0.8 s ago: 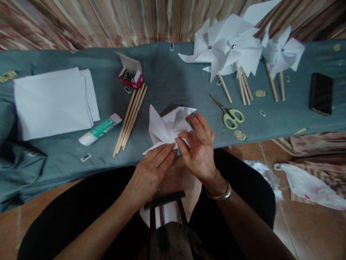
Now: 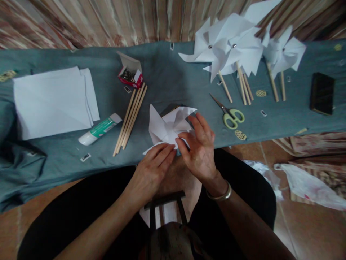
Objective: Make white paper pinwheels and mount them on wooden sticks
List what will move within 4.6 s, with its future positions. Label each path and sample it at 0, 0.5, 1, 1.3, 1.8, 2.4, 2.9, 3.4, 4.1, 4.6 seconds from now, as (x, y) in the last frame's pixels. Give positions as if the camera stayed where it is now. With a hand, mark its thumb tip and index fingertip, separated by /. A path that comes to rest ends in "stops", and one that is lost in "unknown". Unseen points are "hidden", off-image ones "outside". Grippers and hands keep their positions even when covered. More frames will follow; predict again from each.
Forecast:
white paper pinwheel without a stick: (170, 133) (170, 132) (169, 131) (170, 133) (171, 132) (171, 132) (171, 131) (173, 130) (176, 133) (178, 132)
left hand: (171, 163)/(178, 152) (171, 163)/(177, 151) (172, 162)/(176, 151) (171, 162)/(178, 150) (169, 162)/(176, 150) (170, 167)/(178, 156) (148, 141)/(155, 134) (158, 132)/(162, 128) (166, 138)/(169, 135) (168, 136)/(170, 133)
right hand: (178, 139)/(178, 139) (178, 141)/(173, 135) (174, 141)/(165, 134) (183, 142)/(176, 132) (179, 141)/(180, 138) (179, 140)/(180, 140) (180, 140)/(180, 138) (178, 139)/(180, 139) (185, 140)/(186, 141) (186, 138)/(186, 140)

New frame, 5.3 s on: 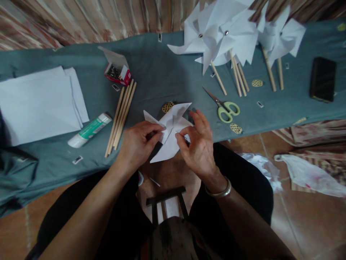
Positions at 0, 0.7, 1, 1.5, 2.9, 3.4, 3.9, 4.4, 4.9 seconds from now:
left hand: (162, 133)/(164, 130) (163, 131)/(166, 128) (163, 131)/(166, 129) (163, 131)/(167, 129) (169, 135)/(172, 134) stops
right hand: (178, 135)/(179, 137) (178, 134)/(178, 136) (177, 133)/(178, 136) (177, 133)/(178, 136) (178, 133)/(179, 136) (178, 133)/(179, 137) (187, 135)/(183, 130) (183, 139)/(173, 134) (183, 139)/(173, 133)

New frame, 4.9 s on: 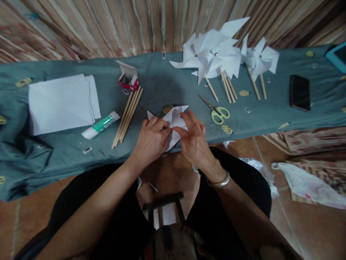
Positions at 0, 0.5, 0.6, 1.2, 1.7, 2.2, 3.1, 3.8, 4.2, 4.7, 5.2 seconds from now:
left hand: (169, 133)/(171, 132) (166, 134)/(172, 131) (165, 134)/(171, 131) (168, 130)/(172, 131) (166, 129)/(172, 129) (168, 129)/(173, 131) (169, 133)/(172, 133) (170, 134)/(173, 134) (154, 124)/(157, 119) (157, 137)/(145, 116) (165, 128)/(147, 114)

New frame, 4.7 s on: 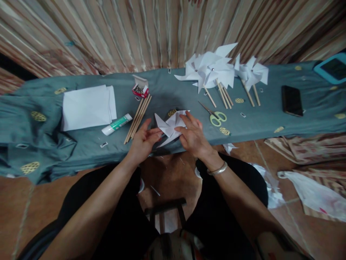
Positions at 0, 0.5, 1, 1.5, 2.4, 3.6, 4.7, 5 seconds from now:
white paper pinwheel without a stick: (172, 128) (172, 128) (174, 126) (176, 124) (168, 124) (180, 128) (182, 130) (181, 127)
left hand: (163, 134)/(153, 118) (169, 127)/(155, 117) (175, 125)/(172, 118) (180, 128)/(177, 125) (172, 124)/(168, 119) (182, 128)/(176, 125) (183, 131)/(176, 128) (182, 129)/(175, 125)
right hand: (182, 135)/(175, 132) (182, 133)/(174, 132) (181, 132)/(175, 130) (184, 131)/(175, 126) (178, 142)/(167, 124) (181, 132)/(186, 117) (181, 132)/(186, 121) (186, 128)/(189, 116)

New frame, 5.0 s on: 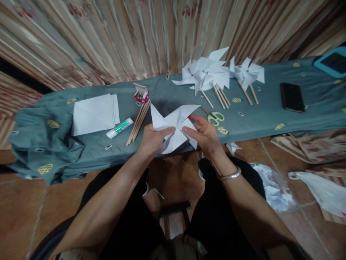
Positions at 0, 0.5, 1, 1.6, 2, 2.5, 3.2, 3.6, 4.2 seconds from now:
right hand: (181, 128)/(185, 117) (177, 131)/(182, 121) stops

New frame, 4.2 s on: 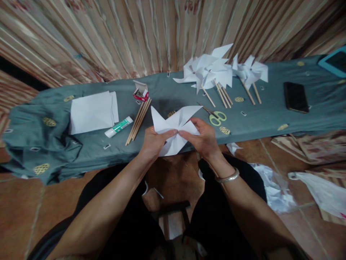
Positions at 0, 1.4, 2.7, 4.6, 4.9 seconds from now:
white paper pinwheel without a stick: (177, 130) (132, 109) (74, 98) (109, 103) (116, 104)
left hand: (179, 131)/(173, 128) (134, 109)/(127, 109) (76, 96)/(65, 97) (109, 103)/(107, 105) (116, 105)/(114, 107)
right hand: (179, 132)/(184, 123) (181, 120)/(182, 120) (137, 92)/(138, 92) (138, 89)/(142, 94) (139, 89)/(141, 90)

